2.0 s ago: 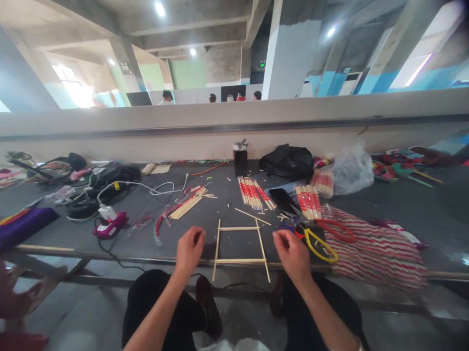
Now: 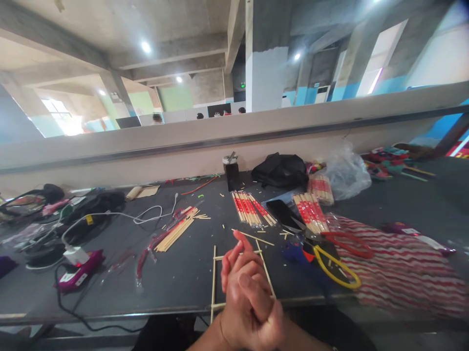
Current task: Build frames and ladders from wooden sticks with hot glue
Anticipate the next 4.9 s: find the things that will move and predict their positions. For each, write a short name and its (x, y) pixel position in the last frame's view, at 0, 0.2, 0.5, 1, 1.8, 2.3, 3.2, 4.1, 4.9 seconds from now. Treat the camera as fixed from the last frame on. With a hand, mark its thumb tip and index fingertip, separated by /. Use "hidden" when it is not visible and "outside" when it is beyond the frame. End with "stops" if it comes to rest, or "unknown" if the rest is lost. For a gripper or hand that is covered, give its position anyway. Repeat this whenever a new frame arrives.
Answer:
wooden stick ladder frame: (242, 276) (242, 276) (242, 276) (242, 276) (243, 278) (241, 270) (235, 241) (231, 243) (232, 244)
left hand: (281, 306)/(272, 301) (272, 295)/(268, 297) (206, 218)/(209, 222) (181, 234)/(182, 237) (219, 258)/(211, 271) (215, 260)/(211, 270) (202, 231)/(207, 225) stops
right hand: (226, 268)/(226, 269) (222, 273)/(214, 276) (249, 239)/(245, 231) (270, 233)/(266, 230) (263, 258)/(274, 268) (266, 256)/(273, 267) (267, 235)/(269, 227) (260, 239)/(261, 233) (261, 242)/(262, 238)

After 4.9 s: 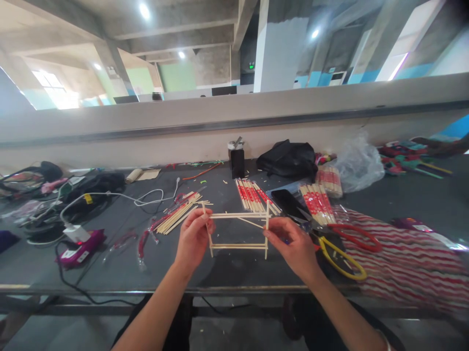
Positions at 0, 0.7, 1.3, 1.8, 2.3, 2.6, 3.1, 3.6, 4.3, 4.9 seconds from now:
wooden stick ladder frame: (237, 231) (239, 229) (237, 228) (236, 227) (237, 236) (237, 236) (233, 243) (229, 244) (229, 253) (229, 255)
left hand: (208, 215)/(210, 212) (216, 221)/(218, 217) (214, 218)/(219, 220) (214, 218)/(216, 217) (217, 234)/(219, 226) (210, 237)/(214, 230) (214, 238)/(219, 232) (215, 226)/(217, 231) (164, 286)/(162, 296) (202, 246)/(203, 250)
right hand: (266, 231)/(267, 227) (267, 230)/(268, 226) (264, 229)/(265, 223) (263, 229)/(263, 220) (261, 229)/(261, 222) (261, 229)/(261, 223) (253, 234)/(254, 228) (250, 236)/(251, 230) (253, 249)/(251, 245) (247, 244)/(245, 237)

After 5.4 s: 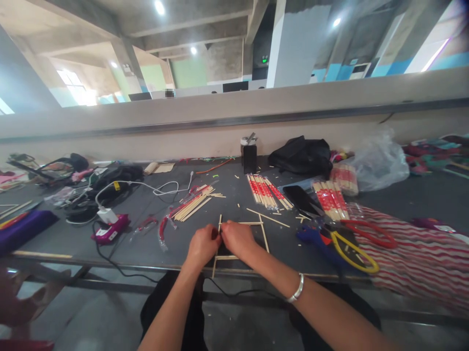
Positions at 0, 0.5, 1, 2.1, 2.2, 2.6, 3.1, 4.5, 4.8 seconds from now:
wooden stick ladder frame: (241, 241) (242, 241) (240, 240) (250, 240) (252, 239) (259, 242) (253, 202) (250, 250) (243, 241)
scissors with red and yellow handles: (349, 240) (349, 240) (349, 240) (349, 240) (349, 240) (349, 240) (349, 240) (337, 232) (344, 230)
left hand: (218, 236)/(218, 237) (217, 235)/(218, 234) (217, 235)/(216, 236) (234, 228)/(230, 213) (237, 230)/(238, 214) (257, 221)/(262, 213) (261, 207)/(257, 195) (242, 234)/(242, 222) (245, 239)/(244, 216)
right hand: (226, 232)/(223, 233) (264, 345)/(263, 347) (280, 349)/outside (283, 264)/(279, 260) (283, 262)/(278, 258) (301, 248)/(296, 248) (275, 237)/(272, 235) (334, 234)/(336, 225) unknown

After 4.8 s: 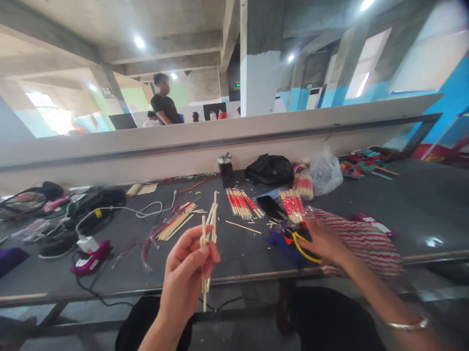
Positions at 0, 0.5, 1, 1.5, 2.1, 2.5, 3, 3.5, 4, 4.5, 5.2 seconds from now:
wooden stick ladder frame: (209, 249) (204, 235) (221, 236) (247, 249) (239, 262) (233, 262) (234, 267) (242, 275) (247, 275) (251, 276) (254, 273)
scissors with red and yellow handles: (300, 232) (304, 227) (311, 220) (271, 237) (259, 241) (275, 232) (270, 236) (262, 233) (266, 234) (270, 232) (272, 234)
left hand: (209, 246)/(211, 230) (203, 237)/(208, 227) (225, 251)/(232, 242) (247, 285)/(259, 264) (244, 232)/(248, 239) (231, 225)/(239, 230) (233, 231)/(240, 242) (239, 234)/(246, 244) (244, 236)/(249, 246) (249, 235)/(253, 245) (253, 233)/(255, 243)

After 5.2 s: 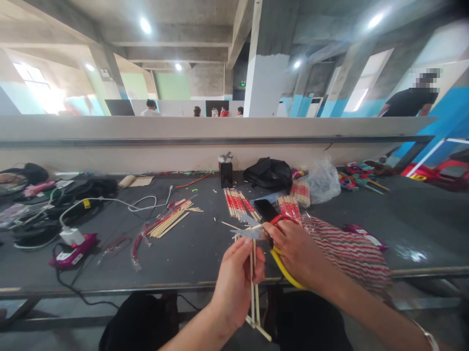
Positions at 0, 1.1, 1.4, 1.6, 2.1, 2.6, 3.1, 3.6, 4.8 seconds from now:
wooden stick ladder frame: (254, 283) (250, 272) (246, 270) (243, 266) (230, 272) (227, 264) (242, 272) (237, 276) (227, 225)
scissors with red and yellow handles: (273, 241) (268, 237) (265, 235) (276, 225) (281, 245) (280, 250) (284, 246) (266, 264) (266, 256)
left hand: (256, 240)/(256, 250) (250, 233)/(252, 242) (248, 232)/(253, 237) (243, 229)/(254, 227) (234, 229)/(245, 240) (209, 262)/(224, 276) (230, 301)/(247, 313) (238, 255)/(257, 272) (242, 261)/(241, 277)
right hand: (275, 244)/(262, 227) (271, 238)/(257, 224) (269, 236)/(256, 223) (276, 224)/(266, 212) (275, 241)/(271, 227) (264, 246)/(265, 230) (256, 245)/(270, 217) (253, 251)/(252, 223) (274, 257)/(248, 242)

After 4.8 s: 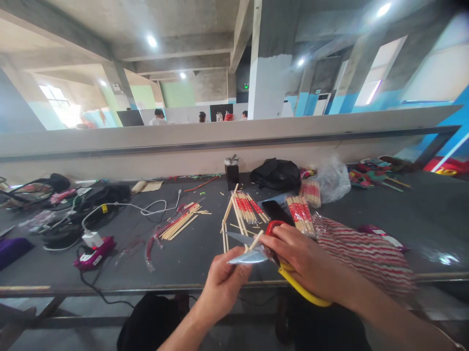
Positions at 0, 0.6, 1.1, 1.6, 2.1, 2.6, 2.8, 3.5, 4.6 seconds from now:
wooden stick ladder frame: (234, 226) (233, 224) (231, 221) (227, 217) (227, 216) (231, 215) (232, 214) (241, 225) (234, 221)
scissors with red and yellow handles: (275, 256) (275, 254) (271, 250) (269, 245) (268, 244) (270, 242) (269, 237) (271, 229) (270, 251)
left hand: (251, 261)/(250, 277) (252, 262)/(251, 274) (248, 256)/(245, 272) (246, 252)/(245, 266) (245, 249)/(244, 264) (245, 246)/(241, 264) (244, 242)/(246, 250) (237, 241)/(248, 246) (243, 250)/(242, 264)
right hand: (283, 257)/(256, 242) (284, 256)/(261, 245) (278, 252)/(256, 235) (276, 244)/(252, 227) (274, 241)/(251, 228) (272, 244)/(257, 235) (272, 240)/(258, 232) (256, 229)/(250, 215) (276, 252)/(257, 241)

